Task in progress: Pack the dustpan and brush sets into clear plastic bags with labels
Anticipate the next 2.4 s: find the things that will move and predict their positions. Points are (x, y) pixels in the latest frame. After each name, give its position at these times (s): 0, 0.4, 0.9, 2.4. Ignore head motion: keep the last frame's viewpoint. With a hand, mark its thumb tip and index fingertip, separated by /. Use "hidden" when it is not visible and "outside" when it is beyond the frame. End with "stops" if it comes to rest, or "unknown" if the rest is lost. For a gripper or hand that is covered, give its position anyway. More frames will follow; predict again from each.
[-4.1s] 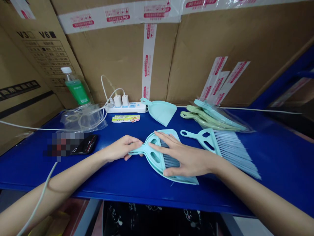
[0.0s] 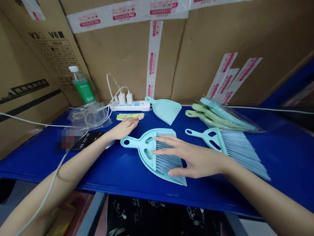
yellow paper label: (130, 116) (130, 116) (130, 116) (138, 123)
left hand: (137, 121)/(140, 122) (139, 123)/(140, 122) (138, 121)/(139, 122) (135, 127)/(137, 129)

